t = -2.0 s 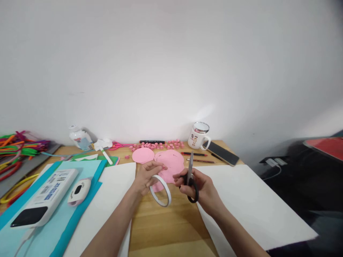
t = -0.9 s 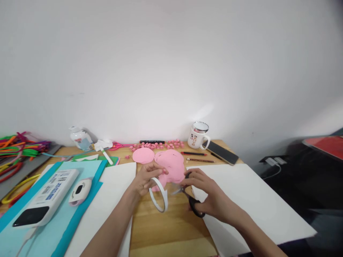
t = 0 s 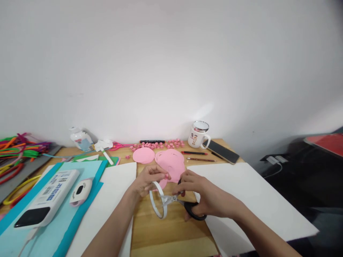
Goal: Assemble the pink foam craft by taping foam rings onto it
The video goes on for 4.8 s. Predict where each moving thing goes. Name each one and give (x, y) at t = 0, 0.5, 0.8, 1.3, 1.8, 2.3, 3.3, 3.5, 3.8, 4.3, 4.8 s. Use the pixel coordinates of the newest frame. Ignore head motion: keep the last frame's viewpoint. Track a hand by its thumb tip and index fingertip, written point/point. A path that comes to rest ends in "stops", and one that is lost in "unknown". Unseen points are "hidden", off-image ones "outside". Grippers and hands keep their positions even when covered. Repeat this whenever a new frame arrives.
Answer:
black-handled scissors: (181, 201) (182, 204) (182, 204) (208, 183) (201, 180) (203, 178) (209, 180) stops
white tape roll: (158, 200) (157, 203) (156, 207) (157, 205) (159, 199) stops
small rolled pink flower: (168, 176) (169, 179) (171, 186) (170, 181) (170, 177) (170, 175) (169, 170) (169, 168) stops
left hand: (166, 176)/(167, 176) (169, 180)/(168, 180) (172, 188)/(172, 187) (172, 184)/(171, 184) (172, 180)/(171, 179) (173, 177)/(171, 175) (171, 173)/(170, 170) (171, 171)/(169, 169) stops
right hand: (185, 219)/(172, 197) (189, 212)/(176, 205) (188, 205)/(179, 207) (215, 186)/(203, 181) (199, 175)/(196, 179) (198, 175)/(199, 181) (170, 169)/(171, 175) (170, 168)/(170, 173) (170, 168)/(171, 171) (172, 169)/(174, 164) (172, 169)/(173, 171)

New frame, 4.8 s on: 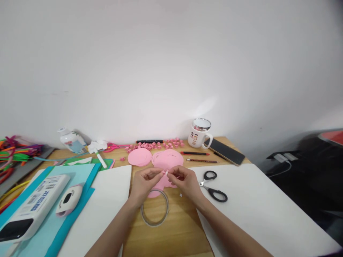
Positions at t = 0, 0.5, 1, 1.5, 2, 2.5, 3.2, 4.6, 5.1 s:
left hand: (166, 175)/(164, 171) (167, 178)/(168, 174) (168, 180)/(169, 175) (167, 181)/(168, 175) (167, 181)/(169, 176) (167, 182)/(169, 176) (166, 180)/(169, 176) (163, 174)/(163, 172) (165, 177)/(164, 175)

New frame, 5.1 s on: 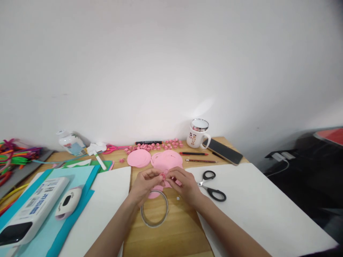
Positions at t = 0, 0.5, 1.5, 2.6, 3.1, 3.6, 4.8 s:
small rolled pink flower: (163, 176) (165, 179) (163, 176) (119, 163) stops
pink spiral-cut ring: (153, 191) (153, 191) (153, 191) (153, 191) (153, 191) (151, 186) (157, 173)
left hand: (164, 178)/(164, 175) (164, 181)/(165, 180) (164, 178)/(163, 174) (121, 160)/(118, 161) (118, 163)/(114, 160) (152, 183)/(152, 181) (154, 168)/(157, 167)
right hand: (169, 178)/(166, 180) (167, 181)/(169, 180) (167, 180)/(164, 176) (168, 174)/(168, 176) (167, 179)/(166, 178) (167, 185)/(163, 182) (169, 173)/(169, 171)

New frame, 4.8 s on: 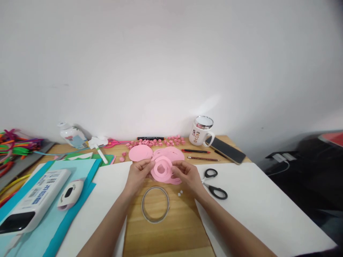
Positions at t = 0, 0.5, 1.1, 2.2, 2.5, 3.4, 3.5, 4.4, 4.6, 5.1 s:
pink spiral-cut ring: (162, 169) (163, 186) (161, 192) (161, 189) (161, 189) (161, 190) (161, 189) (162, 189) (163, 190) (171, 198)
left hand: (156, 164)/(159, 163) (164, 171)/(163, 171) (166, 177)/(162, 175) (166, 174)/(163, 175) (165, 173)/(162, 176) (166, 173)/(163, 177) (166, 173)/(163, 176) (168, 175)/(165, 178) (166, 174)/(165, 178) (166, 174)/(167, 173)
right hand: (171, 169)/(171, 167) (168, 175)/(167, 172) (167, 176)/(166, 177) (167, 174)/(164, 175) (168, 174)/(165, 176) (169, 175)/(168, 169) (169, 174)/(169, 168) (170, 177)/(171, 168) (171, 175)/(170, 167) (172, 174)/(173, 165)

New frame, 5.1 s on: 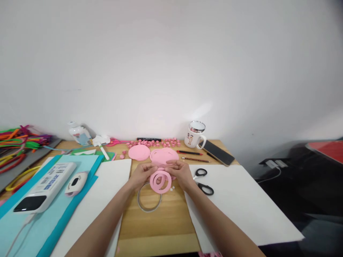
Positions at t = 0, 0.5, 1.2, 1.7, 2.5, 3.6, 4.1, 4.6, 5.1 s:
right hand: (166, 169)/(168, 163) (163, 172)/(168, 171) (166, 172)/(167, 166) (165, 170)/(166, 169) (167, 169)/(168, 166) stops

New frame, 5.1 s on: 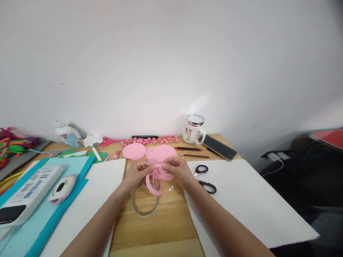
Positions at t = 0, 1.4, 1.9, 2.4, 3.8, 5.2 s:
pink spiral-cut ring: (154, 181) (154, 179) (154, 181) (154, 178) (154, 177) (152, 174)
left hand: (156, 168)/(155, 172) (155, 167)/(153, 171) (156, 169)/(154, 172) (155, 168)/(154, 171) (154, 166)/(153, 171) (151, 163)/(150, 171)

